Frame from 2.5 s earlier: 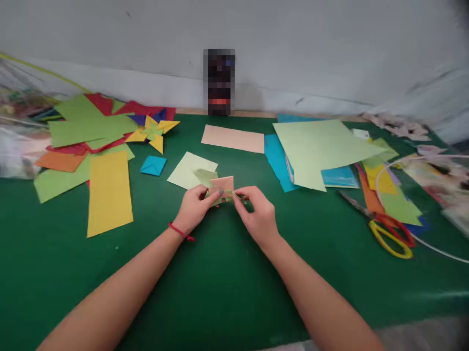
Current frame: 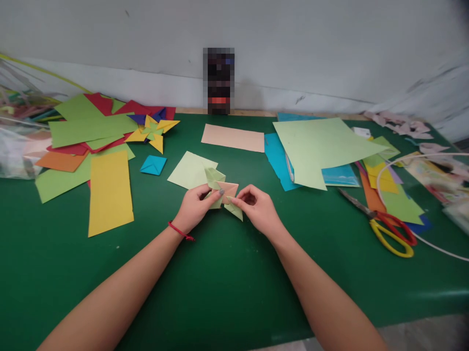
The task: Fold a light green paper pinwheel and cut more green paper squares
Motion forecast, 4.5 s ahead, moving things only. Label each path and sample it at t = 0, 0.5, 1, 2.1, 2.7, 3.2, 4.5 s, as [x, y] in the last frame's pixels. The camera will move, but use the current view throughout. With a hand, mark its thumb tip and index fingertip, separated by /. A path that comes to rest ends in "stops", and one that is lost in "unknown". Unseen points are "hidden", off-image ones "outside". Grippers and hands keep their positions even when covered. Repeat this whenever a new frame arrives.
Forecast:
light green and peach origami pinwheel: [224, 193] [224, 193] [234, 179] [239, 188] stops
left hand: [222, 192]/[216, 200] [220, 190]/[210, 202] [198, 172]/[222, 178] [229, 202]/[230, 200] [231, 200]/[229, 197] [233, 203]/[234, 203] [234, 202]/[236, 206]
right hand: [232, 198]/[238, 201] [230, 201]/[236, 203] [240, 191]/[240, 191] [231, 195]/[231, 195] [230, 195]/[231, 198] [230, 195]/[231, 196] [232, 194]/[236, 200]

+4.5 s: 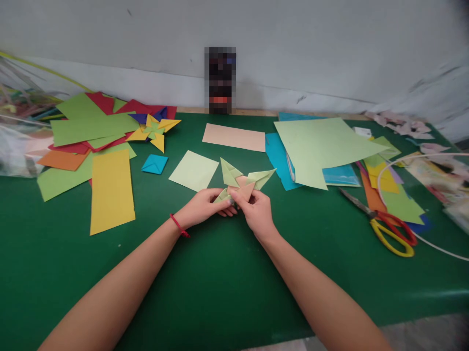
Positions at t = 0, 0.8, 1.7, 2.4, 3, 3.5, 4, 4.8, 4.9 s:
left hand: [235, 201]/[237, 205] [232, 200]/[233, 207] [233, 205]/[236, 209] [234, 208]/[235, 213] [228, 195]/[227, 198] [228, 196]/[219, 200] [225, 190]/[217, 202] stops
right hand: [233, 193]/[237, 199] [231, 197]/[232, 200] [231, 198]/[228, 193] [230, 199]/[230, 200] [232, 198]/[237, 205] stops

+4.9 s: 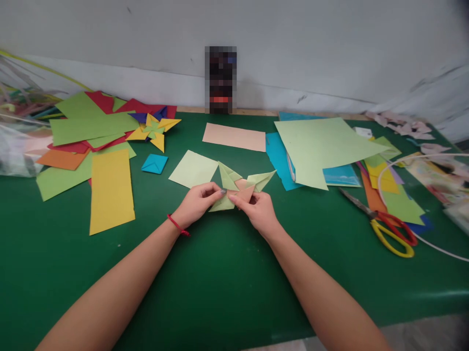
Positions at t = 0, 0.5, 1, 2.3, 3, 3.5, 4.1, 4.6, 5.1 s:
light green and peach origami pinwheel: [240, 188] [240, 186] [240, 186] [241, 196] [232, 200] [230, 207] [228, 207] [234, 219] [236, 204]
left hand: [225, 191]/[220, 201] [226, 190]/[222, 199] [226, 190]/[221, 200] [213, 178]/[226, 192] [221, 184]/[222, 185] [221, 185]/[221, 189] [212, 177]/[219, 186] [201, 171]/[219, 189] [228, 208]/[224, 213]
right hand: [232, 198]/[239, 207] [232, 197]/[239, 205] [232, 196]/[239, 206] [240, 197]/[240, 185] [242, 191]/[239, 193] [238, 196]/[236, 199] [237, 198]/[235, 201] [242, 201]/[247, 209] [245, 191]/[249, 199]

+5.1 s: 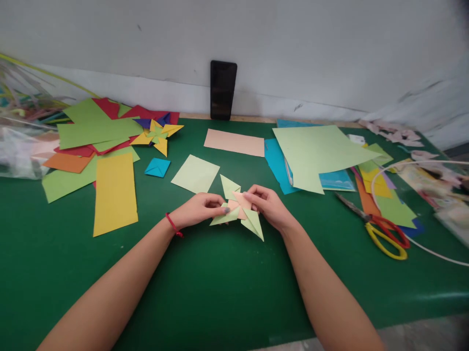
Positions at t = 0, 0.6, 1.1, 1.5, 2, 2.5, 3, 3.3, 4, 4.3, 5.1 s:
light green and peach origami pinwheel: [237, 207] [248, 163] stops
light green paper square: [196, 175] [197, 174] [196, 175] [202, 177] [210, 172] [234, 186] [238, 181] [234, 193] [235, 183] [238, 190] [229, 198]
left hand: [229, 211]/[225, 216] [205, 182]/[201, 174] [204, 187]/[205, 175] [203, 185]/[187, 163] [212, 186]/[194, 153] [209, 181]/[220, 180] [210, 183]/[211, 166] [220, 199]/[226, 197] [223, 192]/[218, 192] [226, 194]/[222, 182] [220, 190]/[219, 191]
right hand: [246, 195]/[249, 202] [258, 180]/[257, 179] [252, 186]/[250, 184] [251, 187]/[249, 185] [246, 191]/[244, 179] [248, 191]/[243, 183] [254, 186]/[251, 184] [250, 188]/[247, 190] [245, 189]/[242, 187] [245, 191]/[244, 188] [237, 199]/[236, 196]

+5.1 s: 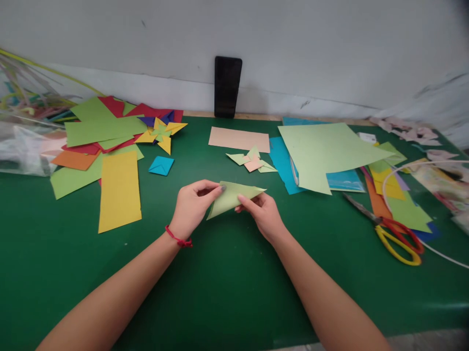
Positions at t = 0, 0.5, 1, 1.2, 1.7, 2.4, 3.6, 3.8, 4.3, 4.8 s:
right hand: [240, 198]/[239, 195] [240, 198]/[238, 195] [263, 143]/[262, 144] [239, 116]/[239, 106] [224, 116]/[223, 94] [232, 191]/[232, 193] [241, 200]/[243, 202] stops

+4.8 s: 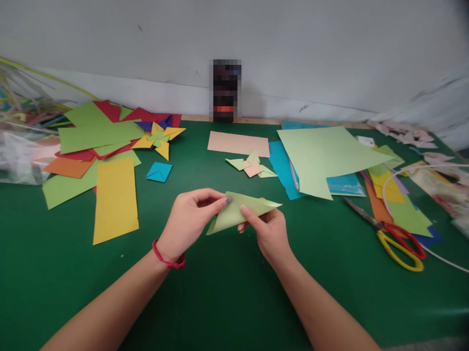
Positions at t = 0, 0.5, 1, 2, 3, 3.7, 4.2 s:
left hand: [230, 199]/[229, 203] [230, 200]/[227, 204] [230, 200]/[229, 204] [230, 199]/[229, 203] [222, 195]/[221, 199] [221, 194]/[220, 196] [226, 197]/[225, 202]
right hand: [242, 210]/[243, 209] [243, 209]/[244, 209] [242, 209]/[244, 209] [242, 210]/[243, 209] [259, 197]/[258, 201] [272, 195]/[258, 195] [242, 210]/[238, 224]

